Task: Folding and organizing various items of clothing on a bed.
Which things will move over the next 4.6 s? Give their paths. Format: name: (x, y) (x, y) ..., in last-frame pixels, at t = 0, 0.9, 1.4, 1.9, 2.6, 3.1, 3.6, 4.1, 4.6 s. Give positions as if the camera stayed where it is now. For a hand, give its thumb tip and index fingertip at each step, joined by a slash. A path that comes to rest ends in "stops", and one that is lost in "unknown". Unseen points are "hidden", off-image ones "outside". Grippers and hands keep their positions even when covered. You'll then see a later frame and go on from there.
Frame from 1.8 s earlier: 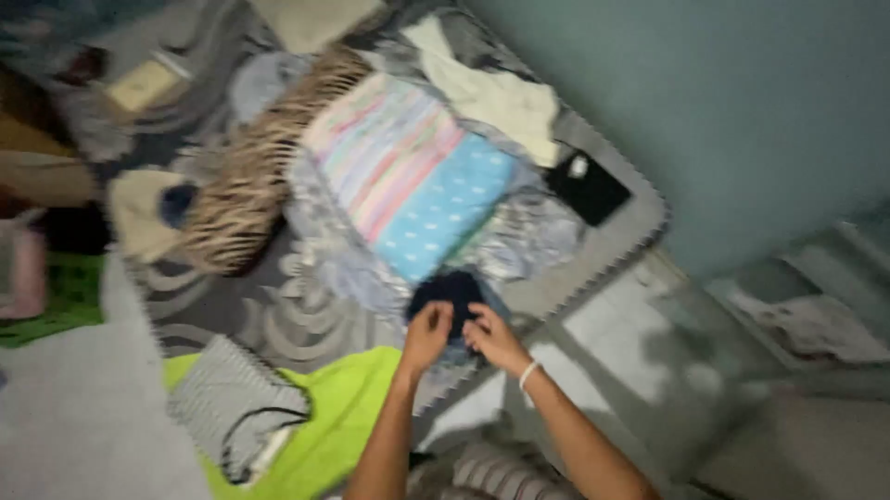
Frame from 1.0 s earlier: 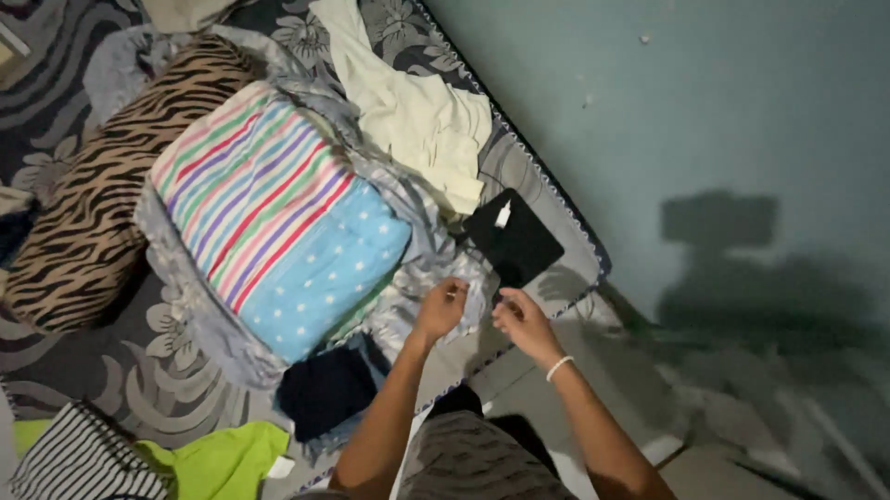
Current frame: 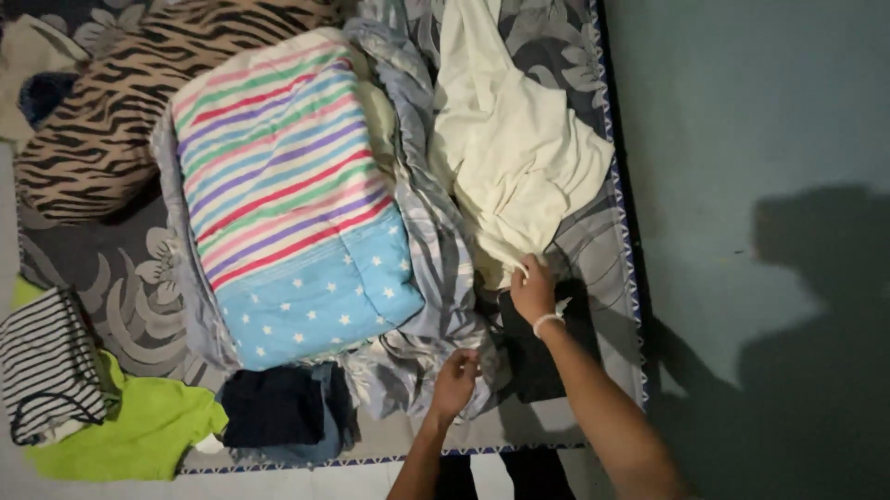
plain cream T-shirt: (526, 174) outside outside outside outside outside outside outside outside
left hand: (474, 356)/(480, 356) outside unknown

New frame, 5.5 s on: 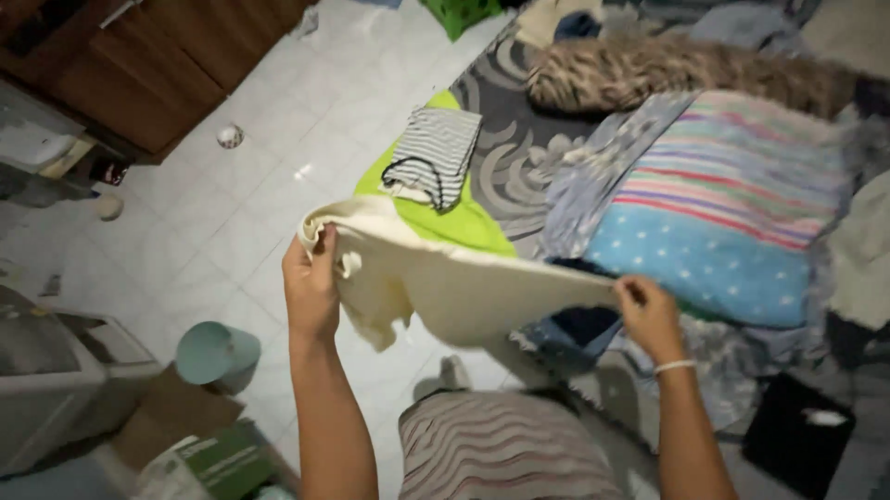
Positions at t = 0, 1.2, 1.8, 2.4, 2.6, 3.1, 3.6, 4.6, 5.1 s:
plain cream T-shirt: (445, 285) outside (477, 138) (477, 149) (485, 128) (486, 142) (486, 156) (485, 135) (476, 129)
left hand: (328, 226)/(342, 226) outside (376, 144)/(380, 147) (376, 152)/(384, 149) (397, 122)/(397, 125) (405, 134)/(390, 122) (386, 150)/(385, 156) (410, 128)/(403, 114) (408, 105)/(412, 105)
right hand: (618, 284)/(617, 283) (576, 69)/(615, 40) (524, 234)/(523, 226) (518, 236)/(519, 236) (528, 193)/(530, 201) (532, 206)/(540, 199) (529, 227)/(534, 235) (480, 169)/(487, 158) (443, 130)/(447, 132)

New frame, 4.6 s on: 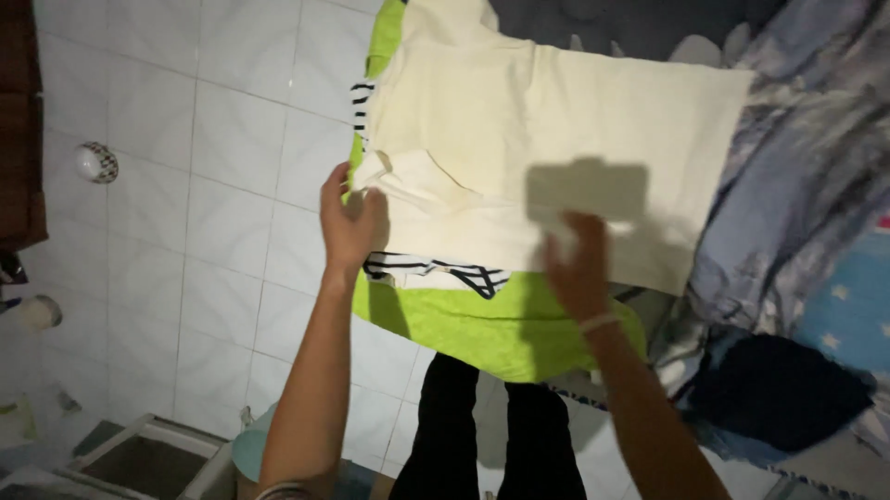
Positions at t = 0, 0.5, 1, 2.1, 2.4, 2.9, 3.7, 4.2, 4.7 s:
plain cream T-shirt: (542, 160) (520, 155) (526, 154) (541, 149) (536, 133) (532, 195) (532, 197) (534, 197) (523, 198)
left hand: (376, 195)/(345, 165) (347, 155)/(356, 147) (339, 224)/(348, 223) (432, 5)/(428, 16) (430, 15)/outside (371, 163)/(378, 159) (375, 171)/(382, 180) (365, 161)/(351, 136) (368, 107)/(366, 109)
right hand: (554, 239)/(565, 217) (442, 165)/(449, 160) (440, 257)/(434, 245) (690, 82)/(694, 74) (707, 113)/(706, 108) (649, 220)/(650, 213) (453, 156)/(457, 144) (476, 191)/(487, 169) (619, 164)/(629, 140)

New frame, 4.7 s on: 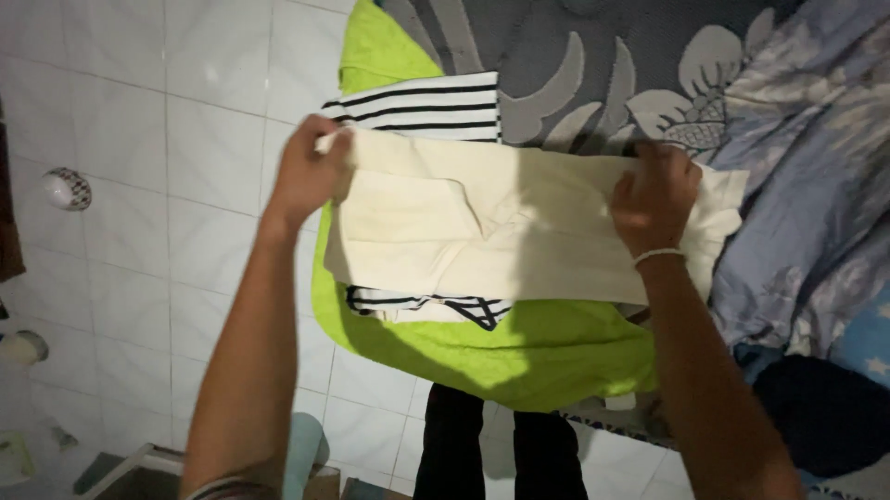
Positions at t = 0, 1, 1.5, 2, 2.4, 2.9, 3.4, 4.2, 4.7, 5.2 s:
plain cream T-shirt: (521, 222) (488, 218) (517, 228) (446, 225) (425, 207) (426, 208) (430, 208) (355, 283) (400, 282) (427, 214)
left hand: (339, 129)/(338, 132) (714, 194)/(718, 162) (756, 192)/(780, 190) (364, 159)/(370, 137) (328, 178)/(320, 146) (303, 195)/(288, 178) (368, 245)/(377, 237) (334, 268)/(371, 246) (330, 310)/(379, 272) (356, 326)/(408, 290)
right hand: (628, 177)/(639, 151) (691, 282)/(692, 289) (696, 288)/(692, 285) (383, 300)/(384, 286) (317, 275)/(324, 261) (460, 230)/(468, 211) (473, 226)/(485, 227) (492, 270)/(464, 269) (435, 180)/(403, 125) (412, 158)/(411, 131)

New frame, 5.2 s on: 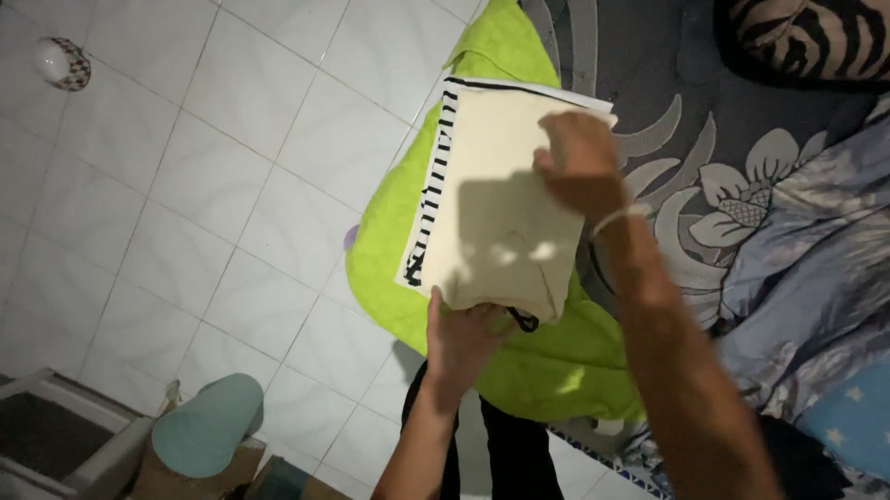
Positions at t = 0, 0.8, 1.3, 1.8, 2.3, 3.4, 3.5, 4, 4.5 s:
plain cream T-shirt: (508, 208) (533, 201) stops
left hand: (436, 288)/(482, 270) (675, 422)/(662, 405) outside outside outside outside outside outside unknown
right hand: (539, 152)/(540, 129) (704, 424)/(728, 395) outside outside outside outside outside outside unknown

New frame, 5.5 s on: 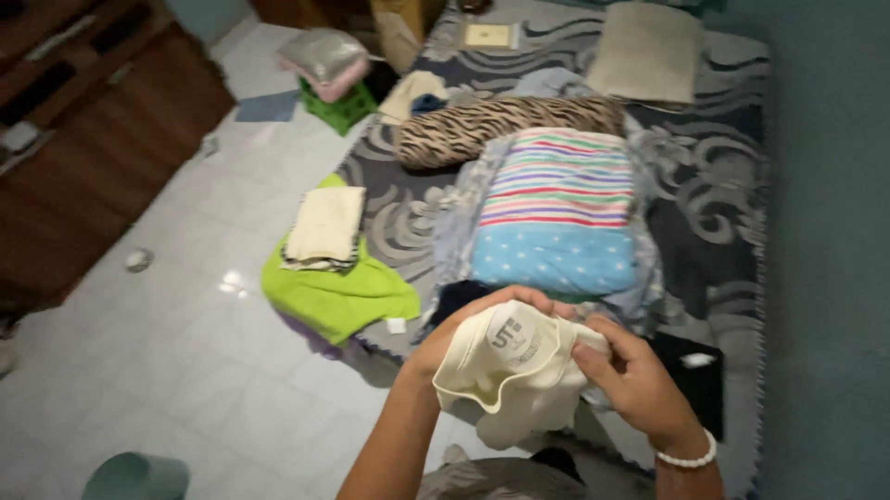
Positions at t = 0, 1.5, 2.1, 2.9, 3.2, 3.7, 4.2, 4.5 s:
off-white T-shirt with black graphic: (517, 372) (273, 221) (247, 197) (256, 146) (238, 136) (204, 119) (202, 125) (221, 157)
left hand: (519, 341)/(542, 313) (214, 148)/(234, 147) (153, 115)/(144, 110) (180, 114)/(180, 110) (161, 74)/(155, 66) (116, 39)/(94, 51) (136, 25)/(132, 41) (192, 117)/(200, 95)
right hand: (574, 340)/(561, 348) (275, 168)/(283, 144) (282, 190)/(291, 180) (232, 70)/(223, 59) (240, 69)/(238, 68) (225, 63)/(223, 63) (201, 61)/(193, 83) (198, 71)/(213, 72)

